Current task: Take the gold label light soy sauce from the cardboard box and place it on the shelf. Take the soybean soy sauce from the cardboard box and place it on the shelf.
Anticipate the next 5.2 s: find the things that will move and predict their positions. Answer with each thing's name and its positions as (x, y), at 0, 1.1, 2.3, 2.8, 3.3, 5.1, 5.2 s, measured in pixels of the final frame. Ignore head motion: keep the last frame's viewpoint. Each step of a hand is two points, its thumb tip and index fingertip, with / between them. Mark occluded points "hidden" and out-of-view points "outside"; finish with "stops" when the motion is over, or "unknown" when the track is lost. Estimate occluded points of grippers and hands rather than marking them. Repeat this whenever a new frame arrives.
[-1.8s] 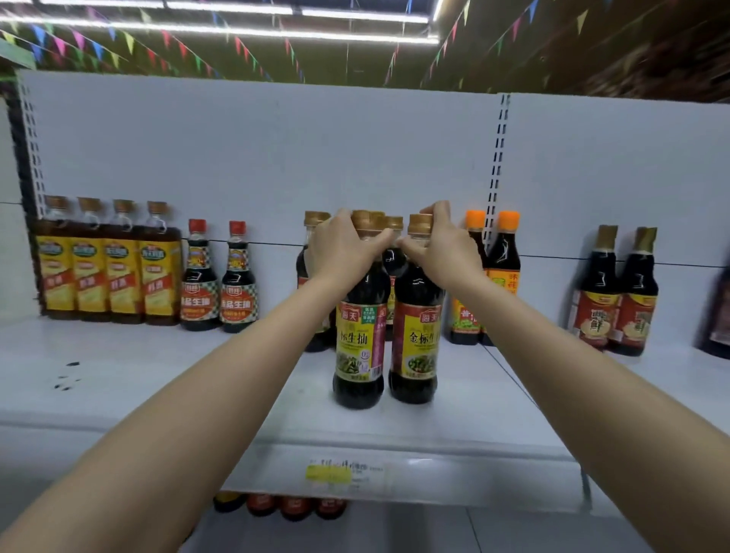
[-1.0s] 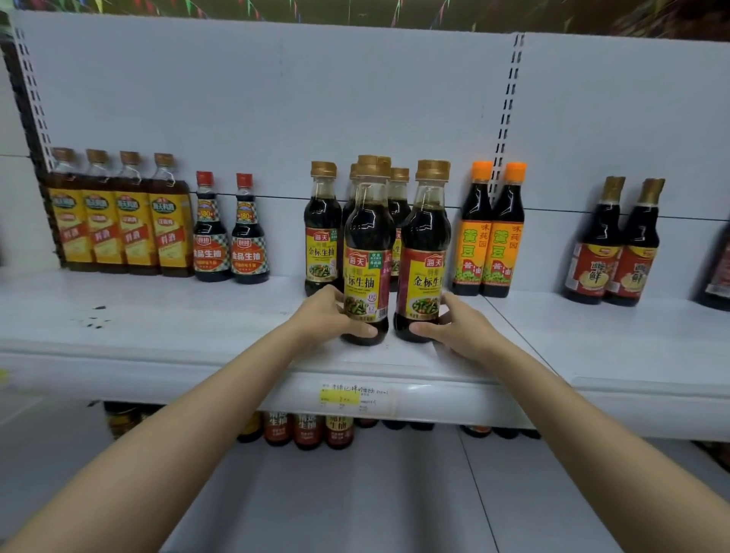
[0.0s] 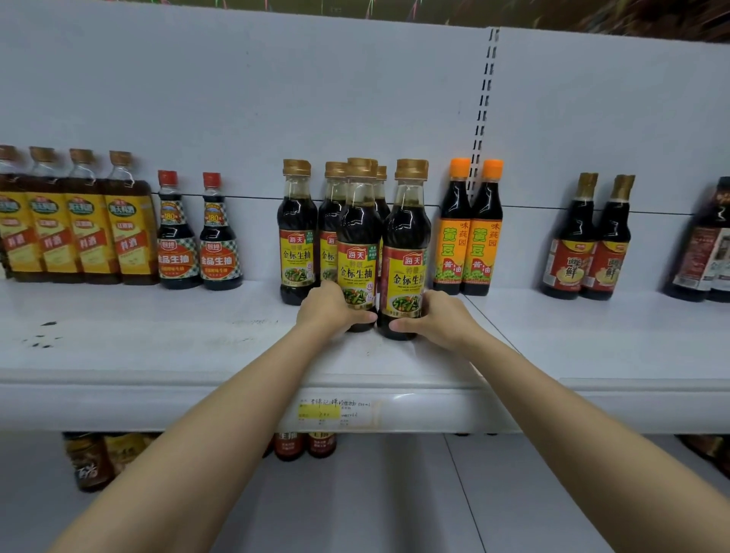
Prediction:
gold label light soy sauce bottle: (358, 251) (376, 236) (379, 241) hidden hidden hidden hidden
gold label light soy sauce bottle: (405, 252) (415, 238) (412, 247) stops
left hand: (376, 315)/(339, 299) (392, 295)/(360, 292) (259, 286)/(245, 295) outside unknown
right hand: (385, 324)/(396, 301) (398, 298)/(417, 291) (258, 308)/(291, 276) outside unknown

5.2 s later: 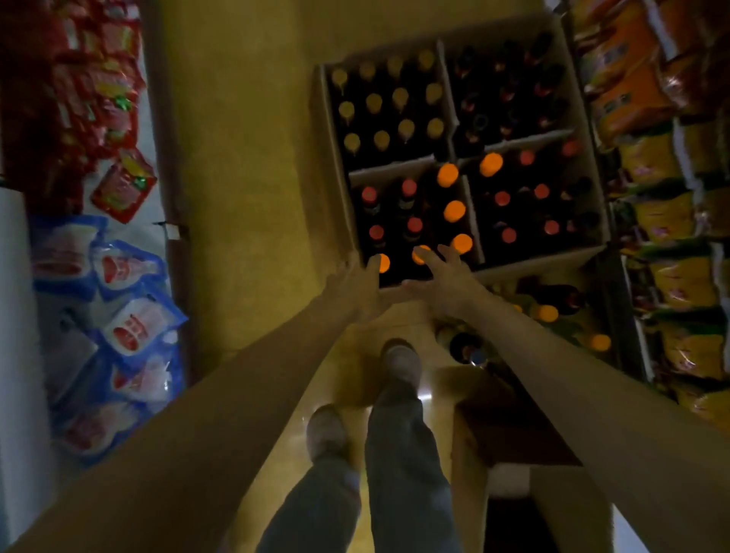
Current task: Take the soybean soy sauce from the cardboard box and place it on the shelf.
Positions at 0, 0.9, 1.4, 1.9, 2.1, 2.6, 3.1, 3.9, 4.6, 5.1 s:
left hand: (391, 295)/(377, 252) (384, 267)/(383, 248) (387, 252)/(385, 235) unknown
right hand: (403, 279)/(417, 245) (411, 261)/(412, 245) (427, 243)/(433, 226) unknown

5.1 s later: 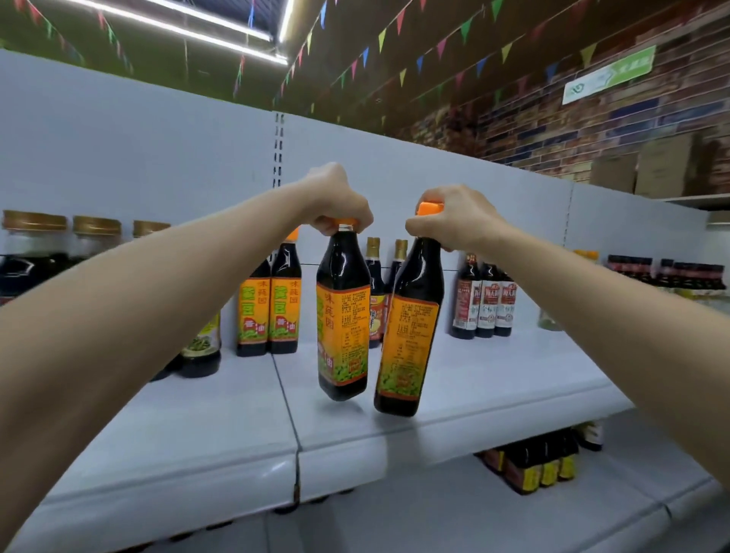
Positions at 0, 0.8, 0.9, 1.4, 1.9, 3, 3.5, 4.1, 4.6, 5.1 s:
orange-capped soybean soy sauce bottle: (343, 312) (327, 319) (328, 317) (334, 311) (330, 306) (321, 291) stops
orange-capped soybean soy sauce bottle: (411, 316) (379, 316) (374, 314) (363, 310) (358, 306) (345, 292) stops
left hand: (357, 230)/(343, 220) (344, 227)/(328, 225) (348, 222)/(325, 227) (347, 376)/(317, 363) (336, 368)/(310, 373) (318, 346)/(309, 370) (303, 353)/(304, 350) (310, 345)/(303, 361) (317, 342)/(304, 369) (332, 366)/(319, 334)
right hand: (403, 223)/(413, 220) (378, 246)/(375, 229) (376, 245)/(377, 228) (363, 365)/(366, 347) (355, 363)/(362, 363) (356, 343)/(356, 357) (354, 343)/(359, 354) (353, 342)/(356, 351) (345, 337)/(355, 353) (349, 358)/(345, 325)

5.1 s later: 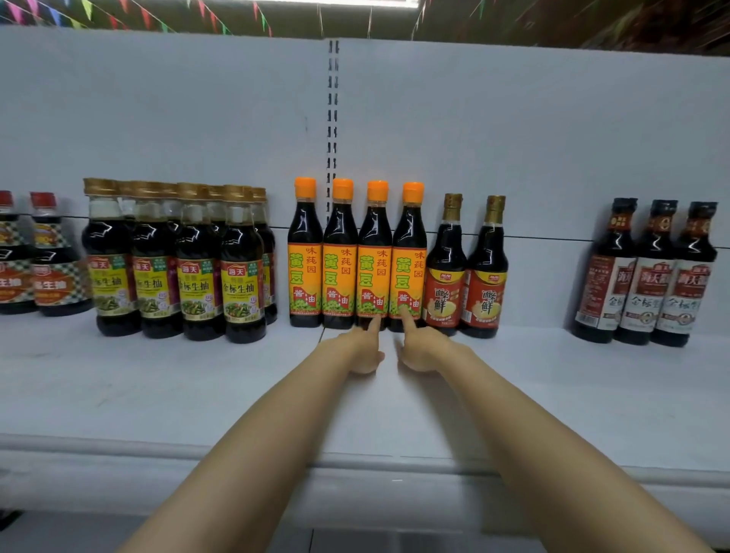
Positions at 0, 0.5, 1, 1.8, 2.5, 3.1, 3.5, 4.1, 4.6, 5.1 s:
left hand: (382, 353)/(374, 312) (376, 331)/(369, 281) (393, 355)/(379, 294) outside unknown
right hand: (404, 347)/(408, 305) (407, 337)/(409, 291) (389, 351)/(403, 301) outside unknown

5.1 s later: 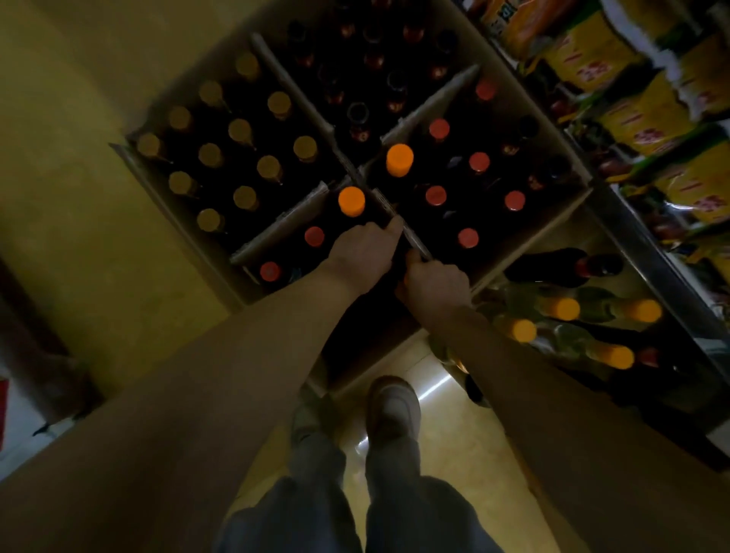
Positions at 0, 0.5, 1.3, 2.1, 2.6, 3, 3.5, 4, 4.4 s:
orange-capped soybean soy sauce bottle: (378, 258) (375, 243) hidden hidden hidden hidden hidden hidden hidden
orange-capped soybean soy sauce bottle: (413, 291) (451, 292) hidden hidden hidden hidden hidden hidden hidden
left hand: (386, 249)/(399, 210) (425, 193)/(452, 80) unknown
right hand: (402, 275)/(412, 253) (460, 255)/(498, 205) unknown

